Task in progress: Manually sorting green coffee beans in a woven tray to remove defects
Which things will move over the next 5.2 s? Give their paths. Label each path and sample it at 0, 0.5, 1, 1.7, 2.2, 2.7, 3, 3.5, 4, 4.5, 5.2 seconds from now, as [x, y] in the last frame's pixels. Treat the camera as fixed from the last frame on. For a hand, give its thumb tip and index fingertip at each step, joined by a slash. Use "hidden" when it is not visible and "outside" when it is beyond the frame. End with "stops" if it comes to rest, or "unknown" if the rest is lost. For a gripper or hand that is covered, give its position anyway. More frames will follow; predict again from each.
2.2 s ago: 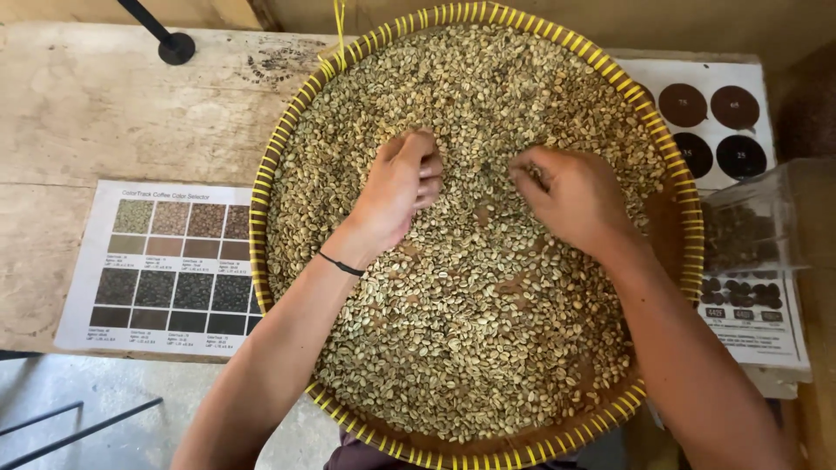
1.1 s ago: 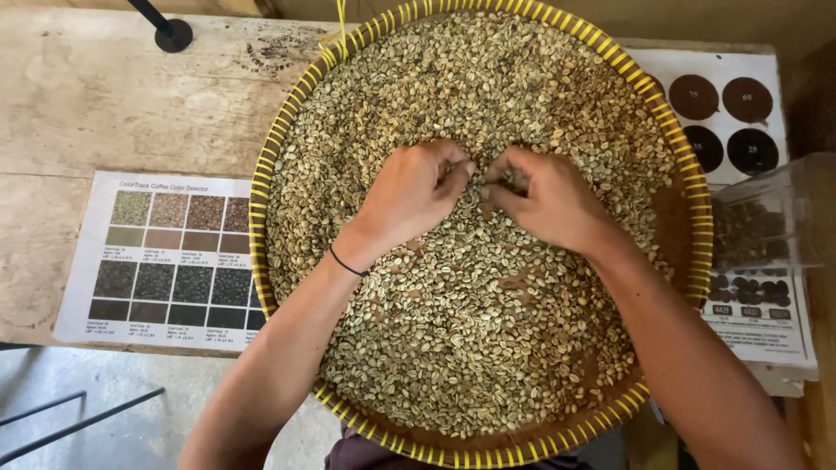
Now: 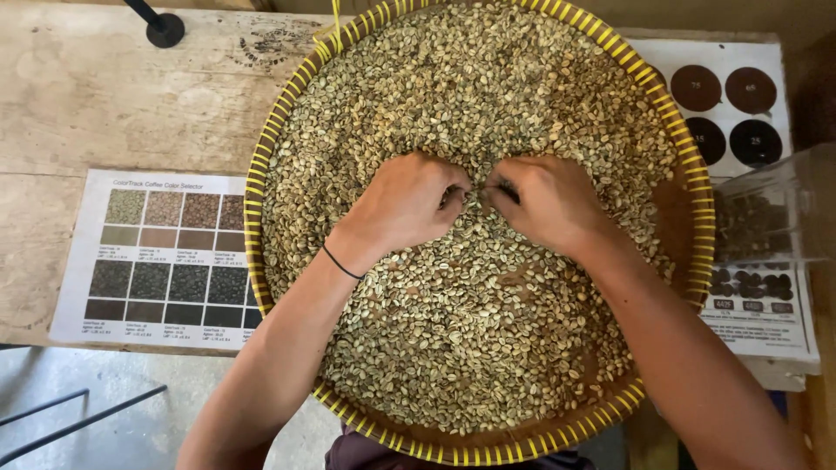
handful of dark defective coffee beans: hidden hidden hidden [465, 213] [437, 208] [427, 177] [442, 199] [446, 186] [476, 198] [514, 213] [557, 236]
left hand: [459, 199]/[465, 193] [483, 205]/[490, 205] [472, 201]/[477, 201] [480, 224]/[481, 216] [451, 235]/[451, 224] [445, 185]/[448, 179] [455, 210]/[459, 207] [463, 194]/[466, 189] [472, 151]/[458, 179] [511, 153]/[553, 141] [606, 198]/[570, 58]
right hand: [501, 189]/[492, 185] [531, 164]/[529, 161] [510, 204]/[509, 206] [512, 215]/[507, 205] [522, 179]/[507, 178] [488, 202]/[479, 203] [499, 229]/[495, 220] [489, 234]/[486, 229] [481, 232]/[479, 236] [522, 193]/[514, 192] [583, 194]/[556, 203]

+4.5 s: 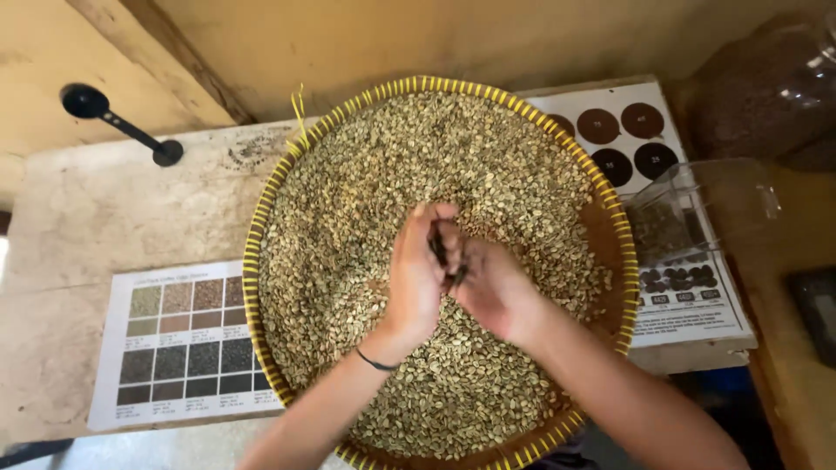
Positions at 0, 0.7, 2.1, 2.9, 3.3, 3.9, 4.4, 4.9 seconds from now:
handful of dark defective coffee beans: [445, 257] [490, 268] hidden hidden hidden hidden hidden hidden
left hand: [428, 216]/[460, 201] [478, 243]/[431, 161] [477, 285]/[457, 231] [396, 221]/[374, 190] [407, 229]/[381, 196] [406, 236]/[385, 196] [447, 275]/[461, 261] [414, 253]/[429, 248]
right hand: [453, 240]/[445, 241] [503, 232]/[482, 242] [592, 242]/[589, 221] [375, 368]/[372, 303] [429, 392]/[403, 335] [516, 253]/[514, 242] [520, 239]/[525, 234] [510, 236]/[509, 231]

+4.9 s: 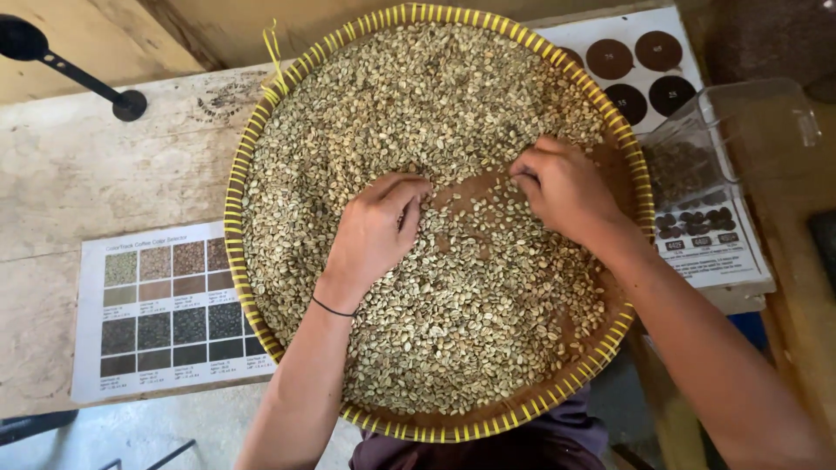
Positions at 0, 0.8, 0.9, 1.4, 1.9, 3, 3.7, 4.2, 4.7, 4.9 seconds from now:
left hand: [416, 202]/[431, 196] [436, 211]/[442, 202] [439, 208]/[445, 198] [477, 247]/[480, 241] [464, 240]/[463, 235] [418, 193]/[434, 184] [403, 185]/[415, 174] [369, 176]/[376, 162] [372, 173]/[377, 160] [356, 167]/[363, 159]
right hand: [518, 182]/[517, 177] [471, 229]/[471, 226] [474, 221]/[469, 220] [522, 196]/[514, 188] [496, 240]/[489, 233] [471, 207]/[466, 204] [475, 175]/[460, 183] [457, 210]/[460, 201] [488, 135]/[462, 142] [469, 122]/[451, 117]

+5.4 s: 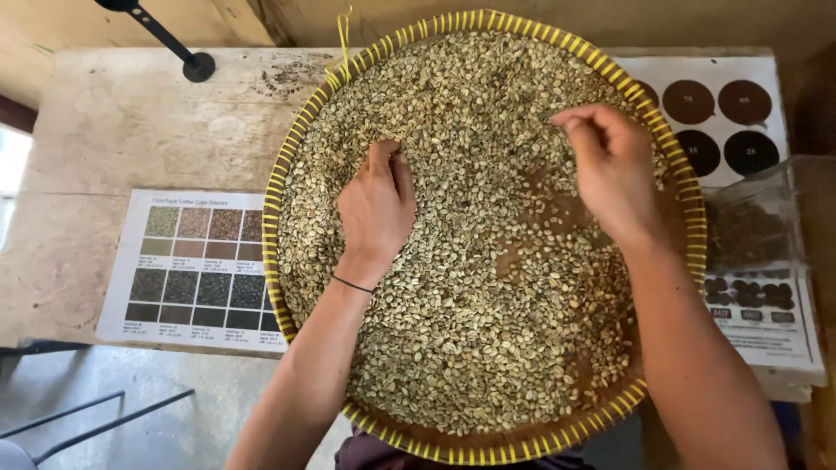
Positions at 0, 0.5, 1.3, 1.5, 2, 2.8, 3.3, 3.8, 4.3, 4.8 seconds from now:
left hand: [403, 165]/[401, 157] [503, 205]/[495, 195] [451, 190]/[456, 185] [454, 212]/[461, 207] [476, 235]/[484, 231] [474, 218]/[476, 217] [456, 184]/[473, 193] [465, 182]/[484, 208] [495, 236]/[495, 243] [471, 232]/[477, 225]
right hand: [572, 134]/[552, 130] [563, 144]/[549, 142] [535, 159]/[537, 152] [536, 176]/[534, 163] [512, 236]/[505, 221] [508, 238]/[502, 229] [510, 218]/[505, 216] [491, 212]/[477, 217] [520, 232]/[513, 233] [517, 254]/[511, 247]

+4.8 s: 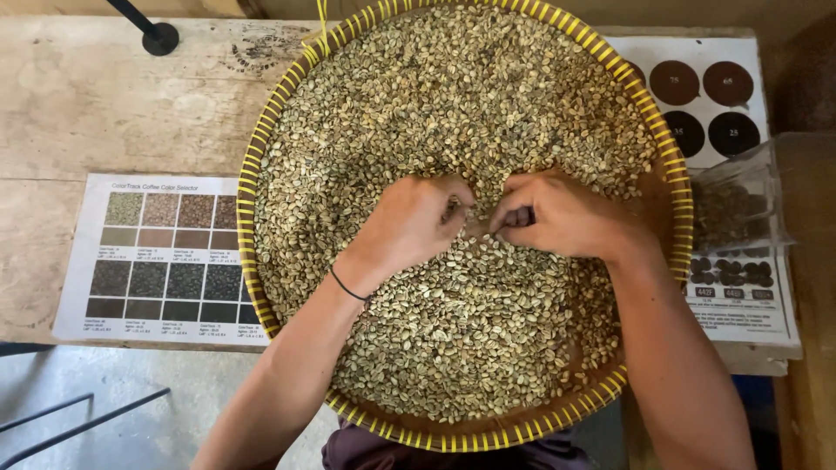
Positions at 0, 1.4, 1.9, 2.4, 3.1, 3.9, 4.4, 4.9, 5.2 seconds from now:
left hand: [461, 216]/[468, 209] [455, 228]/[458, 217] [440, 167]/[448, 181] [475, 165]/[491, 213] [464, 207]/[470, 226] [469, 263]/[471, 254] [473, 220]/[472, 221] [455, 182]/[470, 208] [436, 157]/[445, 196]
right hand: [508, 238]/[502, 232] [507, 188]/[499, 190] [507, 230]/[502, 230] [479, 222]/[473, 224] [499, 251]/[498, 245] [502, 240]/[494, 234] [503, 243]/[500, 241] [499, 213]/[490, 215] [505, 254]/[496, 251]

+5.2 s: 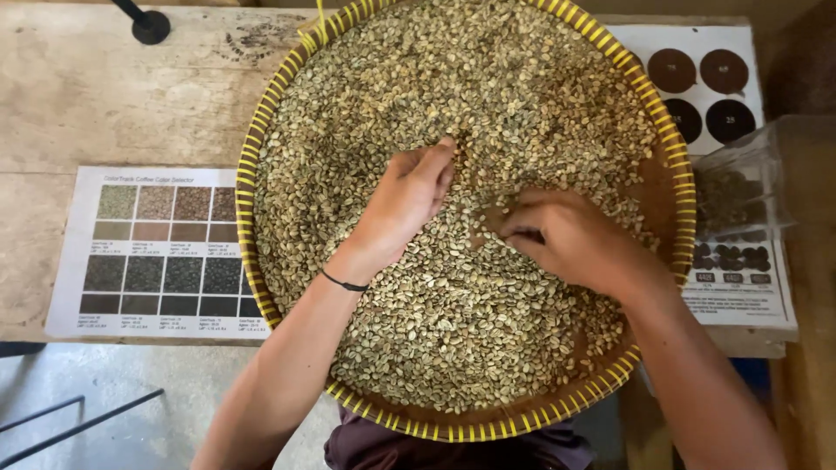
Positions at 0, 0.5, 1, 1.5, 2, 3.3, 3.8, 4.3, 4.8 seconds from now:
left hand: [443, 144]/[452, 183] [459, 163]/[473, 198] [456, 160]/[475, 198] [407, 128]/[419, 175] [440, 172]/[439, 188] [444, 190]/[449, 184] [453, 193]/[458, 191] [463, 187]/[467, 185] [461, 193]/[469, 188]
right hand: [513, 241]/[503, 239] [503, 256]/[508, 241] [517, 185]/[501, 173] [418, 318]/[408, 232] [496, 249]/[473, 249] [497, 195]/[507, 182] [502, 187]/[509, 178] [514, 160]/[518, 158] [520, 122]/[516, 117]

